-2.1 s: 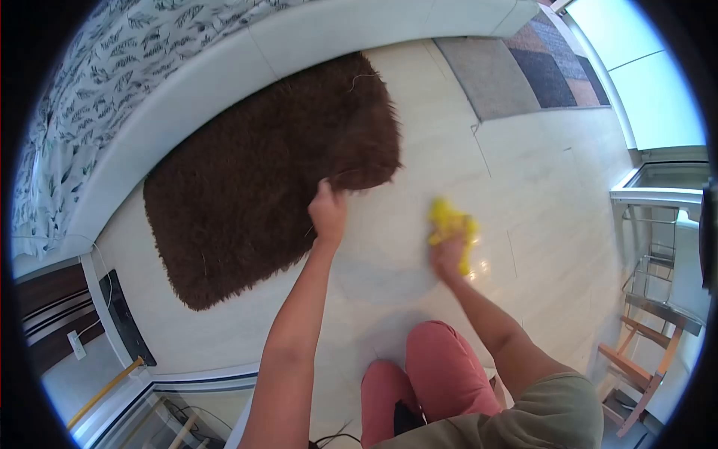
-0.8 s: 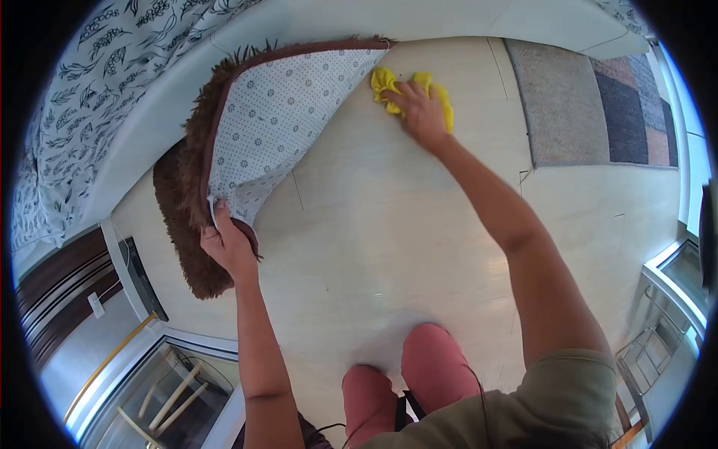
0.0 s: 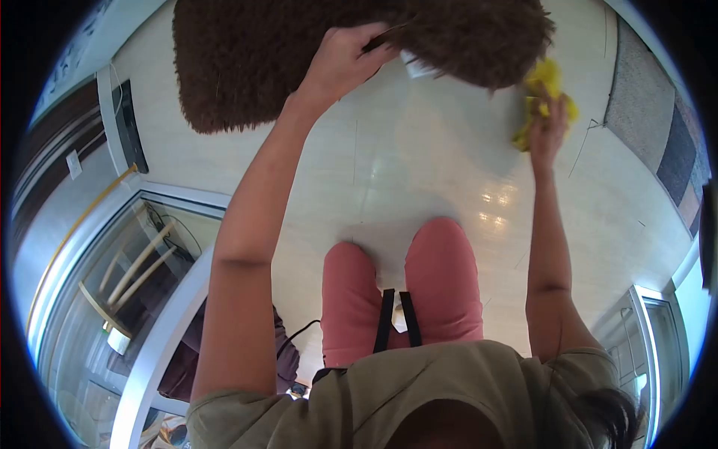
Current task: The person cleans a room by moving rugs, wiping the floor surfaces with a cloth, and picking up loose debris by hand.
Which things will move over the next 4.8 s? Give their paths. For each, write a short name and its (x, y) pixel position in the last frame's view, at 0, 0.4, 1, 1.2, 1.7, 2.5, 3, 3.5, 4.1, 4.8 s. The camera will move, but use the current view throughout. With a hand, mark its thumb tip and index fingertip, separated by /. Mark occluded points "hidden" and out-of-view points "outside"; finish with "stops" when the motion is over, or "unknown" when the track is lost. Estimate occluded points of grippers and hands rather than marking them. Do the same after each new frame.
yellow cleaning cloth: (545, 101) (374, 165) (444, 151) (434, 146) (262, 130) (368, 41) (370, 44) (374, 45) (367, 52) (369, 42)
brown shaggy rug: (342, 34) (323, 27) stops
bunch of thin straw-like debris: (394, 28) (323, 131) hidden hidden hidden (189, 74) (166, 115) (215, 68) (204, 92) (193, 101)
left hand: (394, 45)/(398, 31) (337, 157)/(334, 151) (357, 237)/(362, 237) (355, 234)/(360, 234) (223, 174)/(226, 172) (191, 72)/(199, 80) (148, 95)/(149, 101) (221, 67)/(222, 75) (194, 79)/(202, 83) (189, 89)/(189, 93)
right hand: (522, 108)/(528, 90) (364, 187)/(339, 174) (426, 184)/(404, 170) (404, 184)/(389, 169) (250, 165)/(238, 154) (328, 60)/(312, 38) (328, 61)/(314, 38) (327, 60)/(318, 38) (324, 61)/(315, 37) (332, 57)/(313, 38)

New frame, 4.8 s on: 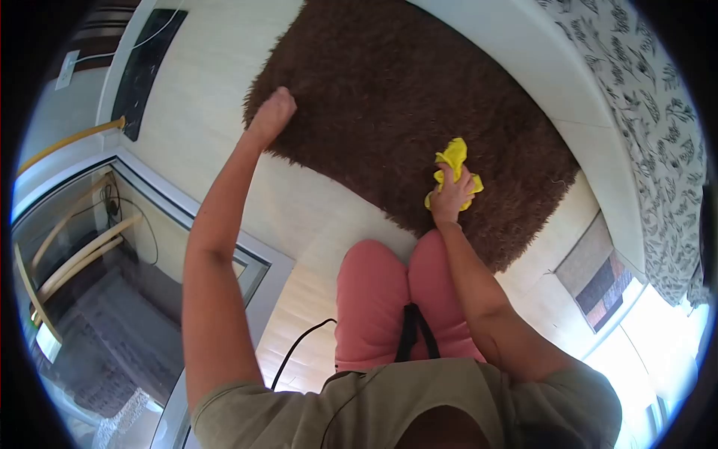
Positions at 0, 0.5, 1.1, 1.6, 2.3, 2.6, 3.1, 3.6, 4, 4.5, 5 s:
yellow cleaning cloth: (454, 175) (391, 188) stops
bunch of thin straw-like debris: (295, 128) (285, 131) (305, 136) (304, 134) (300, 134) (301, 134) (302, 133) (303, 132) (288, 123) (313, 132) (314, 129)
left hand: (279, 99)/(275, 102) (259, 94)/(256, 109) (290, 107)/(295, 117) (285, 111)/(292, 112) (284, 110)/(292, 112) (285, 110)/(293, 110) (287, 110)/(295, 109) (286, 110)/(292, 111) stops
right hand: (440, 184)/(441, 162) (378, 155)/(378, 146) (404, 44)/(404, 46) (354, 46)/(352, 44) (363, 9)/(360, 10) (303, 74)/(300, 71) (349, 34)/(349, 35) (357, 15)/(360, 15) (299, 129)/(292, 123) (348, 41)/(355, 43) (320, 67)/(319, 66)

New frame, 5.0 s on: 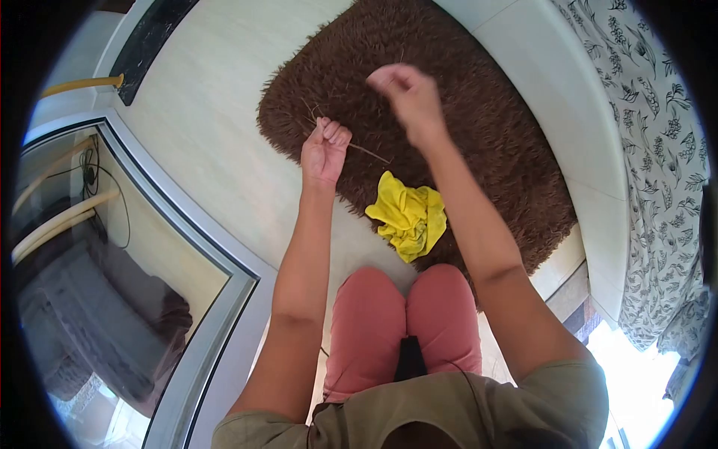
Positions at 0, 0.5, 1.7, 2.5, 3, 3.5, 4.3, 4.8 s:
yellow cleaning cloth: (407, 216) (407, 216) (407, 216) (398, 210) (260, 147) outside (143, 88) (252, 26)
bunch of thin straw-like debris: (346, 141) (323, 185) (471, 179) (389, 175) hidden hidden hidden hidden
left hand: (319, 113)/(324, 120) (295, 151)/(292, 156) (473, 168)/(473, 179) (350, 136)/(356, 152) (142, 132)/(146, 133) (210, 87)/(210, 92) (210, 85)/(208, 91) (217, 88)/(217, 91)
right hand: (380, 76)/(377, 73) (326, 228)/(327, 197) (600, 239)/(600, 236) (427, 243)/(420, 223) (228, 171)/(208, 166) (200, 2)/outside (122, 98)/(117, 99) (208, 29)/(199, 28)

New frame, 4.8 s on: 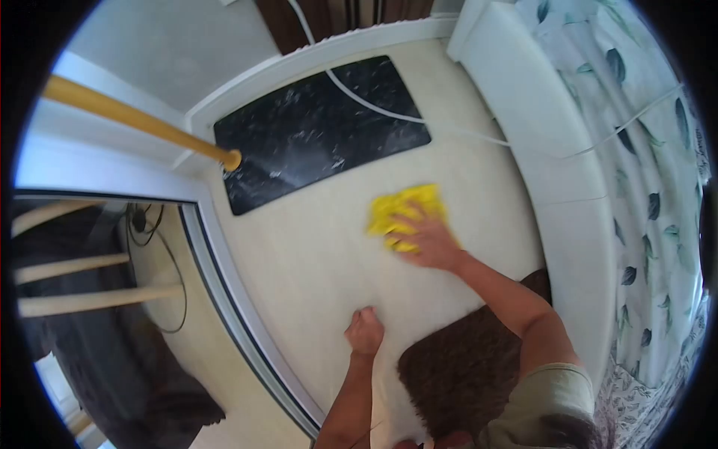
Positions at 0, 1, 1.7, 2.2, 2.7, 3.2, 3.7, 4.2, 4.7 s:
yellow cleaning cloth: (406, 216) (512, 181) (356, 327) (479, 434) outside outside outside outside outside
bunch of thin straw-like debris: hidden hidden hidden (457, 366) (467, 389) (501, 447) (503, 448) outside outside
left hand: (370, 308)/(369, 312) (367, 309)/(366, 310) (304, 336)/(312, 332) (450, 369)/(446, 364) (471, 392)/(466, 388) (499, 448)/(501, 446) outside/(500, 448) outside outside
right hand: (399, 247)/(389, 234) (509, 176)/(519, 162) (338, 342)/(327, 330) (476, 435)/(490, 423) outside outside outside outside outside

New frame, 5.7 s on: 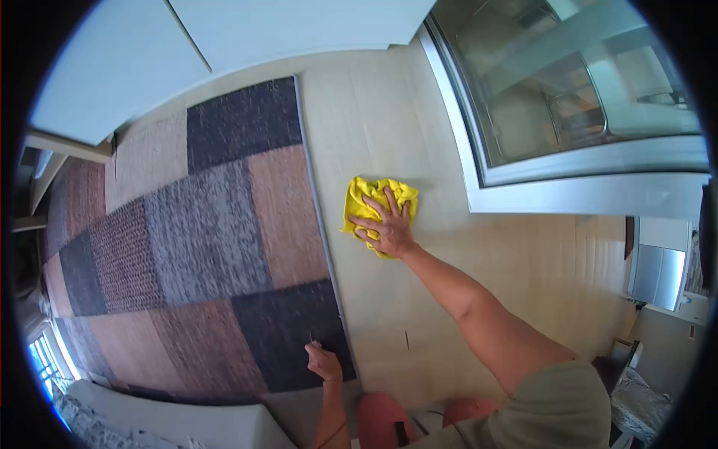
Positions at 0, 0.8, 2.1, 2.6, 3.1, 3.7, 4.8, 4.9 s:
yellow cleaning cloth: (380, 213) (404, 94) (197, 102) (413, 73) (403, 210) (203, 96) (66, 187) (71, 172)
bunch of thin straw-like debris: (312, 340) (251, 203) hidden (252, 206) hidden hidden (109, 246) (109, 246)
left hand: (313, 334)/(314, 340) (249, 200)/(250, 206) (247, 201)/(249, 211) (251, 203)/(252, 210) (217, 198)/(220, 206) (109, 246)/(111, 252) stops
right hand: (359, 231)/(354, 219) (379, 83)/(397, 79) (191, 104)/(182, 95) (403, 71)/(411, 57) (402, 184)/(425, 194) (188, 93)/(199, 83) (69, 191)/(64, 187) (69, 178)/(65, 176)

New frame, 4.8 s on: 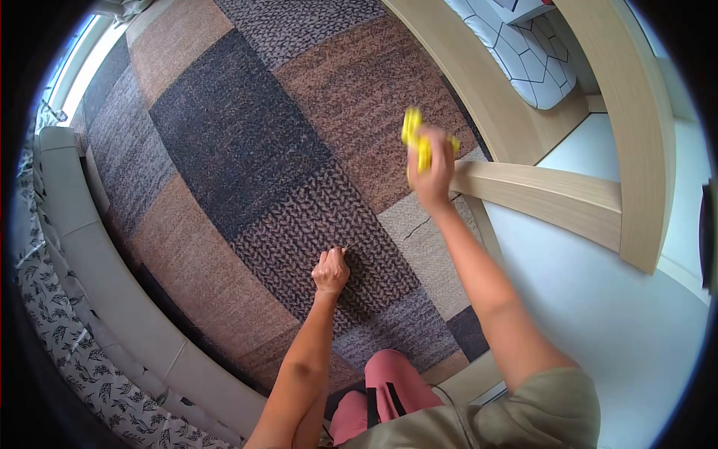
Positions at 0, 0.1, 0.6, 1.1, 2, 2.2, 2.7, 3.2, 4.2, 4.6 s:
yellow cleaning cloth: (424, 140) (432, 107) (430, 127) (424, 119) (212, 280) (208, 289) (420, 135) (414, 123) (211, 171) (300, 76)
bunch of thin straw-like debris: (344, 249) (345, 249) (346, 249) (347, 249) (190, 259) (192, 251) (210, 252) (247, 197) (190, 177) (201, 163)
left hand: (340, 245)/(338, 254) (340, 246)/(338, 253) (339, 246)/(338, 250) (341, 251)/(337, 254) (196, 250)/(198, 257) (191, 243)/(193, 252) (193, 230)/(195, 240) (230, 173)/(231, 179) (194, 169)/(197, 170) (176, 145)/(181, 151)
right hand: (415, 146)/(423, 133) (419, 96)/(421, 82) (414, 115)/(409, 103) (400, 108)/(403, 100) (190, 291)/(191, 274) (192, 297)/(182, 281) (404, 111)/(410, 104) (394, 114)/(398, 106) (197, 184)/(197, 173) (285, 85)/(275, 71)

